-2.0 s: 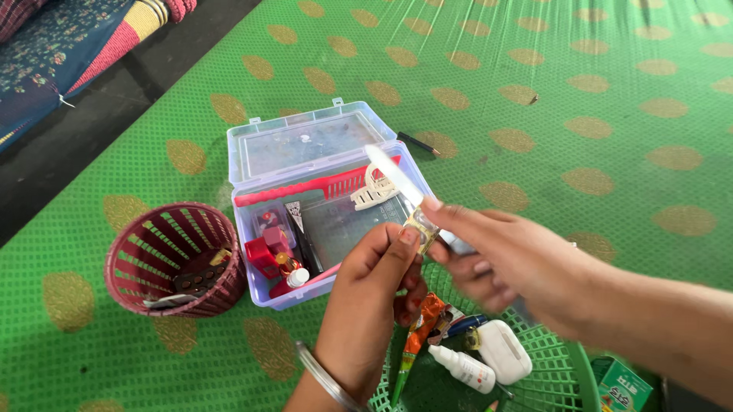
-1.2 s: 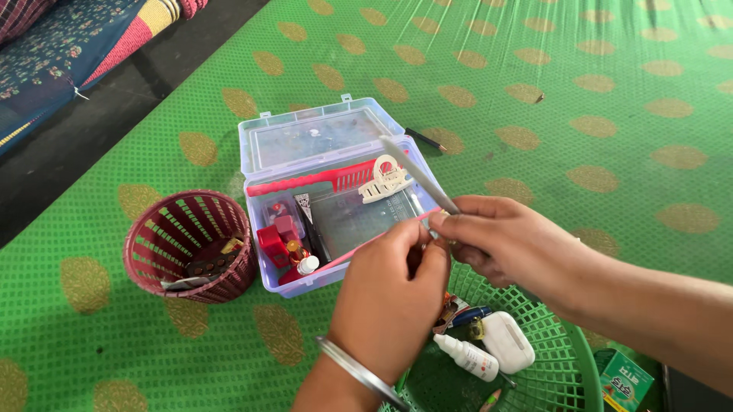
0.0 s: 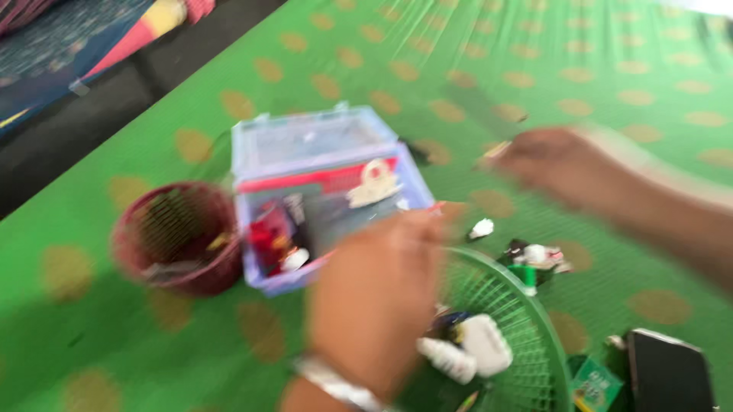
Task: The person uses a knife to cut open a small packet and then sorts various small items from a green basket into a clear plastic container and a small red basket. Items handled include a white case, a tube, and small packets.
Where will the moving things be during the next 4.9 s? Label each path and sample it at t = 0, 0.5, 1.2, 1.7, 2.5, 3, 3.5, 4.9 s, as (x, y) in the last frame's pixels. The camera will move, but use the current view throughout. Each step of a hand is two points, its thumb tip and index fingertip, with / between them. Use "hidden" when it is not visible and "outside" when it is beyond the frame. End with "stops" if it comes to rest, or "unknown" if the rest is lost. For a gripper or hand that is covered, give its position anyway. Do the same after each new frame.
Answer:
flat metal knife: (487, 114) hidden hidden (532, 183) (557, 235) stops
small gold packet: hidden (465, 218) (568, 261) (634, 289) stops
green plastic basket: (464, 343) (464, 343) (464, 343) (464, 343) (538, 305) (605, 141) (572, 113) (518, 326)
small white dropper bottle: (449, 359) (449, 359) (449, 359) (466, 316) (492, 253) (444, 267) (407, 251) (494, 303)
orange and green cone tube: (453, 312) (453, 312) hidden hidden (464, 235) (404, 222) (359, 203) (468, 258)
left hand: (427, 240)/(424, 250) (445, 207)/(465, 229) (466, 184)/(474, 182) (513, 326)/(511, 320) (500, 250)/(464, 213) (439, 221)/(410, 200) (390, 199)/(359, 179) (480, 262)/(464, 250)
right hand: (510, 158)/(522, 172) (469, 232)/(483, 235) (535, 169)/(516, 173) (530, 194)/(514, 198) (531, 262)/(512, 232) (695, 116)/(719, 97) (657, 191)/(666, 171) (492, 331)/(491, 271)

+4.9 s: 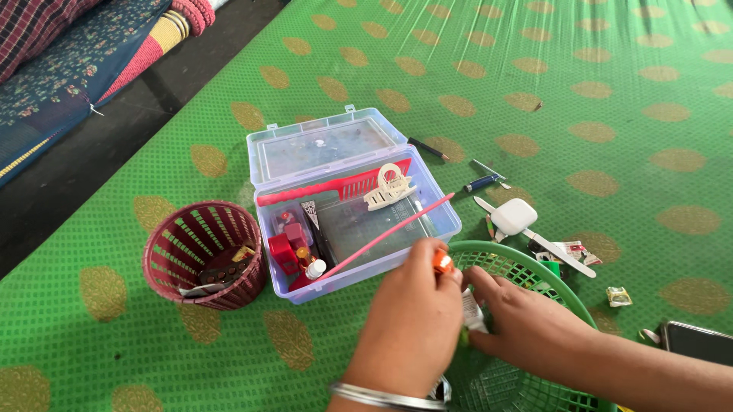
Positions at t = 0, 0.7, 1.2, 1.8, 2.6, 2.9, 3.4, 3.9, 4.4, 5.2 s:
small white dropper bottle: (471, 311) (464, 293) (451, 301) stops
orange and green cone tube: (443, 264) (448, 270) (410, 263) (412, 259) (394, 255) (388, 250) (430, 217) (482, 261) (530, 336) (480, 324)
red, white and black sachet: (441, 390) (441, 390) (441, 390) (441, 390) (423, 384) (440, 334) (464, 261) (485, 198) stops
left hand: (456, 268)/(440, 255) (457, 279)/(444, 255) (428, 266)/(414, 245) (426, 265)/(412, 247) (409, 260)/(398, 245) (406, 253)/(394, 239) (417, 215)/(406, 198) (472, 262)/(466, 260) (457, 278)/(441, 269) (454, 286)/(434, 263)
right hand: (472, 337)/(470, 274) (464, 310)/(456, 275) (454, 322)/(462, 283) (451, 320)/(452, 288) (433, 392)/(442, 364) (438, 397)/(446, 374) (524, 209)/(534, 179) (523, 267)/(516, 261) (571, 343)/(574, 340) (475, 323)/(480, 308)

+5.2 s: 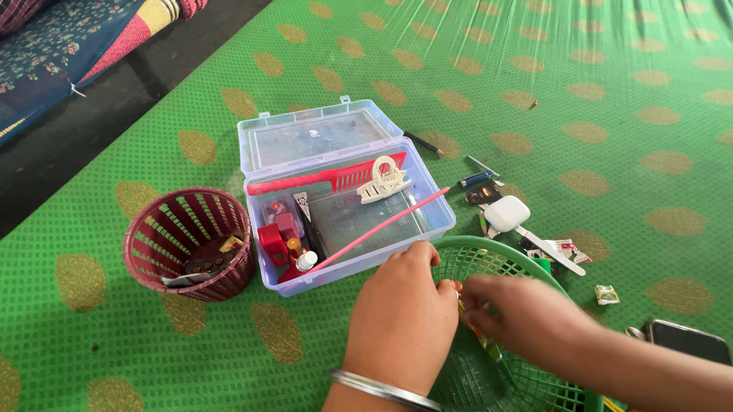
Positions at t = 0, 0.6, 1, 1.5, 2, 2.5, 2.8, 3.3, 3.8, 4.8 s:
small green jar: (541, 265) (541, 265) (511, 244) (479, 220) (462, 228) (461, 228) (458, 238) (460, 246) (436, 273) hidden
left hand: (449, 283)/(429, 259) (440, 239)/(431, 244) (432, 242)/(426, 243) (464, 230)/(436, 217) (459, 215)/(436, 214) (448, 217)/(432, 215) (429, 216)/(419, 233) (436, 215)/(419, 218) (455, 258)/(414, 269) (423, 309)/(417, 291)
right hand: (467, 321)/(473, 306) (517, 236)/(538, 228) (529, 261)/(544, 260) (494, 197)/(497, 207) (486, 201)/(477, 241) (484, 202)/(472, 235) (465, 232)/(454, 232) (479, 213)/(481, 250) (475, 302)/(475, 265) (478, 322)/(473, 285)

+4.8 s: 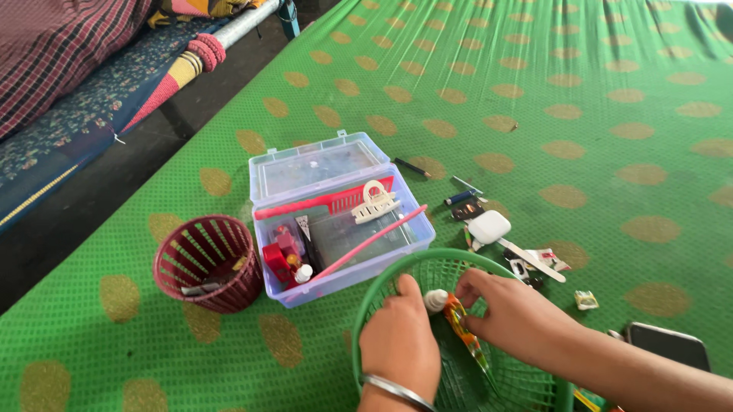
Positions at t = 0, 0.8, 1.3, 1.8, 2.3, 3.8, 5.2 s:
white earbud case: (489, 227) (477, 219) (484, 227) (438, 237) (432, 258) (439, 237) (239, 261)
left hand: (412, 313)/(405, 297) (414, 262)/(406, 256) (415, 252)/(407, 249) (435, 257)/(424, 257) (426, 243)/(430, 263) (434, 246)/(417, 226) (332, 215)/(323, 197)
right hand: (461, 322)/(455, 290) (483, 241)/(469, 211) (479, 247)/(477, 217) (447, 261)/(446, 227) (443, 248)/(421, 247) (459, 227)/(439, 220) (465, 254)/(458, 252)

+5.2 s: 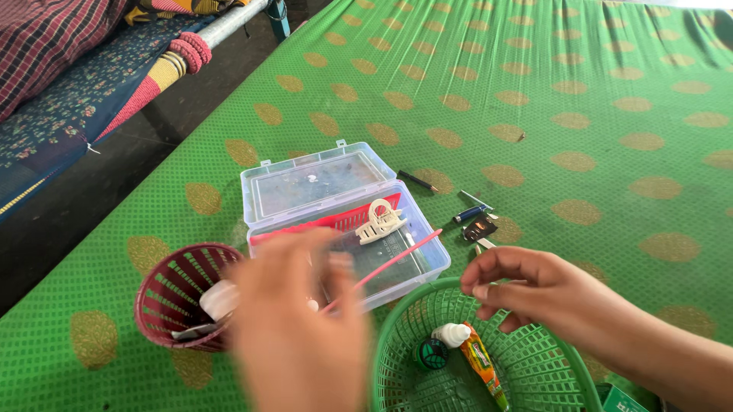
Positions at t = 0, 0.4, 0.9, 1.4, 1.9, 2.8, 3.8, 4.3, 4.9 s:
flat metal knife: (487, 245) (487, 245) (487, 245) (512, 248) (559, 206) (507, 287) (478, 272) (475, 275) (470, 287)
torn black and red sachet: (564, 281) (564, 281) (564, 281) (564, 281) (564, 281) (501, 309) (491, 310) (496, 309) (502, 314)
left hand: (338, 266)/(327, 244) (461, 358)/(444, 328) (452, 328)/(436, 311) (442, 315)/(434, 306) (437, 318)/(426, 307) (464, 297)/(471, 311) (460, 299)/(467, 314) (467, 303)/(474, 314) (471, 306)/(480, 321)
right hand: (487, 296)/(476, 290) (493, 357)/(492, 320) (485, 336)/(488, 314) (518, 278)/(526, 254) (552, 245)/(565, 244) (522, 319)/(509, 300) (493, 330)/(498, 304) (500, 333)/(490, 306) (503, 342)/(486, 309)

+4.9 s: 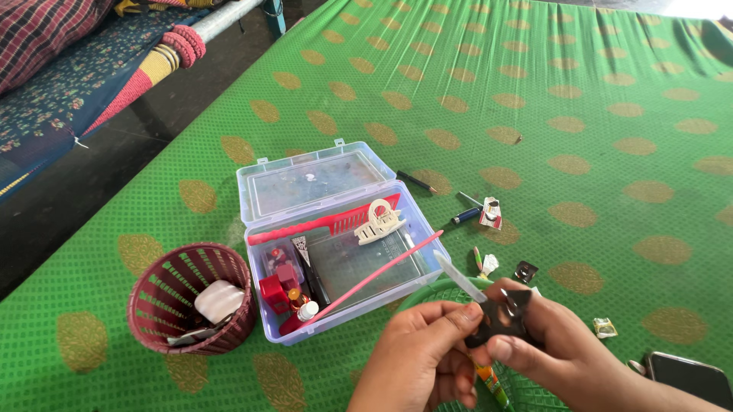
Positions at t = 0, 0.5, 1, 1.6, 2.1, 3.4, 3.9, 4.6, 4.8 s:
flat metal knife: (475, 293) (475, 279) (527, 214) (509, 240) (475, 221) (487, 199) (547, 214) (568, 219) (568, 219)
red, white and black sachet: (491, 212) (491, 212) (491, 212) (491, 212) (491, 212) (495, 215) (493, 196) stops
torn black and red sachet: (499, 317) (517, 314) (530, 230) (530, 213) (530, 213) (530, 213) (530, 213) (530, 213) hidden
green pencil stub: (478, 259) (478, 259) (478, 259) (478, 259) (478, 259) (478, 259) (478, 259) (478, 259) (459, 227)
crumpled white wrapper: (490, 263) (490, 263) (490, 263) (490, 263) (490, 263) (490, 263) (490, 263) (490, 263) (487, 227)
left hand: (470, 310)/(479, 325) (485, 310)/(492, 322) (443, 288)/(445, 295) (432, 296)/(431, 297) (427, 295)/(424, 295) (416, 325)/(416, 324) (427, 323)/(424, 320) (414, 316)/(413, 312) (413, 318)/(410, 314)
right hand: (501, 345)/(484, 312) (507, 336)/(493, 318) (536, 248)/(520, 251) (502, 258)/(518, 255) (467, 243)/(467, 235) (487, 225)/(502, 208) (563, 219)/(568, 197) (528, 325)/(498, 325) (505, 254)/(484, 245)

